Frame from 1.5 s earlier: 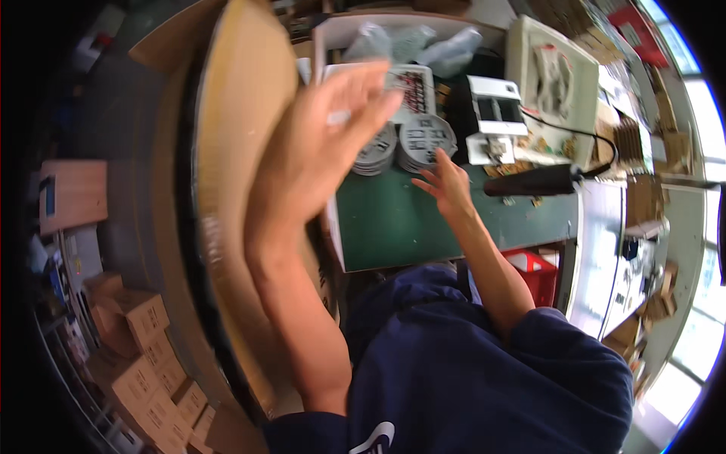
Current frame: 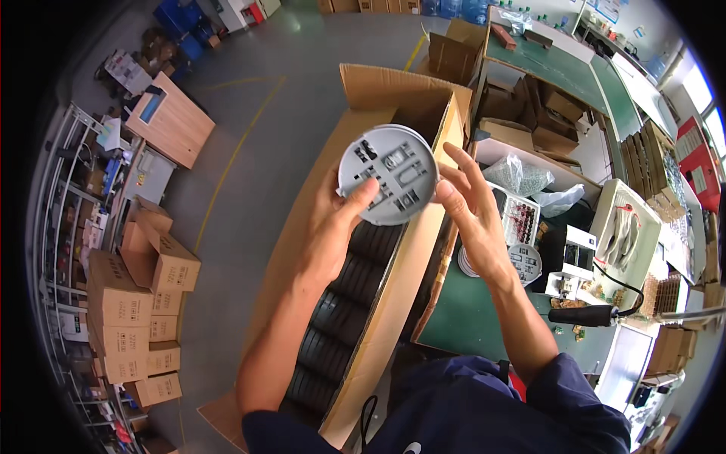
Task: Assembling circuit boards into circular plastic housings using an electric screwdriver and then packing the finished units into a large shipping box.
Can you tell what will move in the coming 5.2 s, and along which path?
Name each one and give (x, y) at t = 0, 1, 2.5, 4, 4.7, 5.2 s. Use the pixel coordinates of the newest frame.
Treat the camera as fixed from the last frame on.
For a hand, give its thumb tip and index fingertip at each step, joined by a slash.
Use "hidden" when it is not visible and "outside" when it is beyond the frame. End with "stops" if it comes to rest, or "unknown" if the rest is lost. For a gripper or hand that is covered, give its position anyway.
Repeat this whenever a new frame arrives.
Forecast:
short stack of grey round housings: (388, 174) (485, 309) hidden hidden hidden hidden
left hand: (376, 180)/(367, 155) (403, 331)/(405, 297) (287, 291)/(277, 278) (330, 247)/(324, 245) (321, 254)/(326, 243) (283, 267)/(309, 238)
right hand: (441, 186)/(446, 150) (505, 308)/(496, 296) (341, 242)/(307, 246) (404, 290)/(420, 272) (419, 288)/(420, 272) (412, 278)/(406, 260)

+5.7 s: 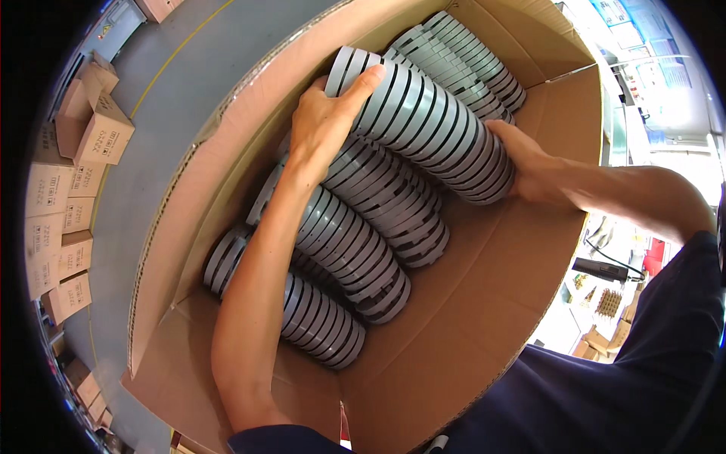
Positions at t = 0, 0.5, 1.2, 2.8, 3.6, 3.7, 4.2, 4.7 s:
long stack of grey round housings: (422, 123) (489, 68) (621, 205) (564, 229) (514, 225) (512, 227) (505, 247) (491, 297)
left hand: (387, 76)/(354, 83) outside (649, 273)/(675, 223) (566, 235)/(553, 215) (518, 232)/(481, 206) (517, 233)/(479, 206) (499, 256)/(474, 225) (495, 306)/(478, 251)
right hand: (484, 127)/(470, 142) (562, 86)/(536, 86) (583, 234)/(566, 213) (591, 243)/(571, 218) (543, 201)/(517, 192) (541, 201)/(513, 193) (555, 258)/(513, 213) (505, 302)/(484, 258)

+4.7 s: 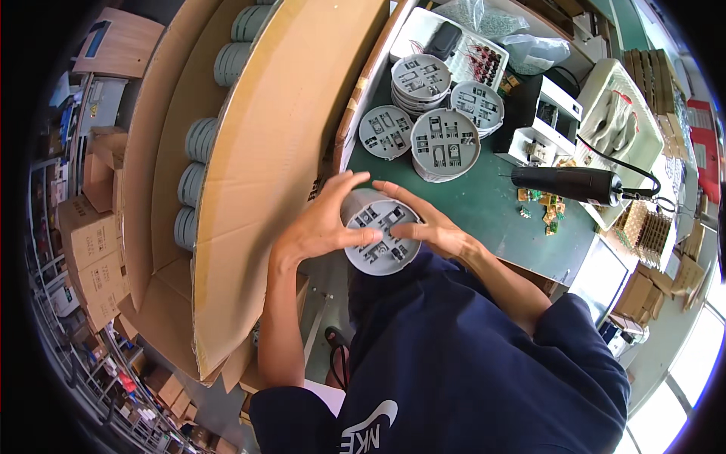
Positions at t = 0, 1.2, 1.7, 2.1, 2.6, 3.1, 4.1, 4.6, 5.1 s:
long stack of grey round housings: (380, 233) (393, 119) (356, 129) stops
medium stack of grey round housings: (202, 140) (202, 140) (202, 140) (202, 140) (237, 137) (241, 140) (232, 139) (234, 138) (209, 130)
left hand: (379, 244)/(366, 180) (387, 119)/(378, 116) (297, 403)/(306, 334) (213, 173)/(193, 174) (228, 120)/(203, 139) (223, 116)/(214, 138) (189, 127)/(207, 137) (204, 129)/(209, 134) (169, 139)/(175, 139)
right hand: (391, 238)/(377, 187) (398, 174)/(415, 146) (399, 259)/(373, 232) (201, 142)/(209, 110) (250, 166)/(270, 109) (259, 165)/(264, 107) (231, 120)/(259, 111) (243, 109)/(270, 117) (222, 102)/(239, 103)

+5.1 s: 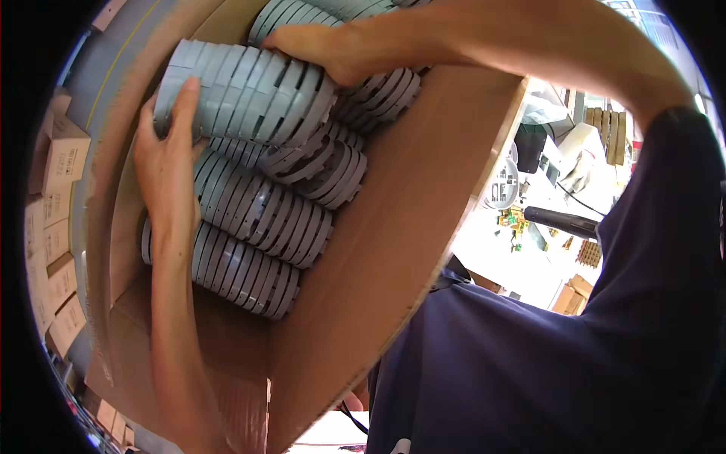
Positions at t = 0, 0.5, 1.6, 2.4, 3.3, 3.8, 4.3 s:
medium stack of grey round housings: (247, 93) (115, 37) (481, 271) (419, 232) (443, 227) (458, 218) (468, 226)
right hand: (256, 60)/(264, 70) outside/(255, 9) (464, 226)/(438, 222) (438, 204)/(419, 201) (425, 206)/(417, 204) (436, 201)/(423, 191) (447, 196)/(435, 190)

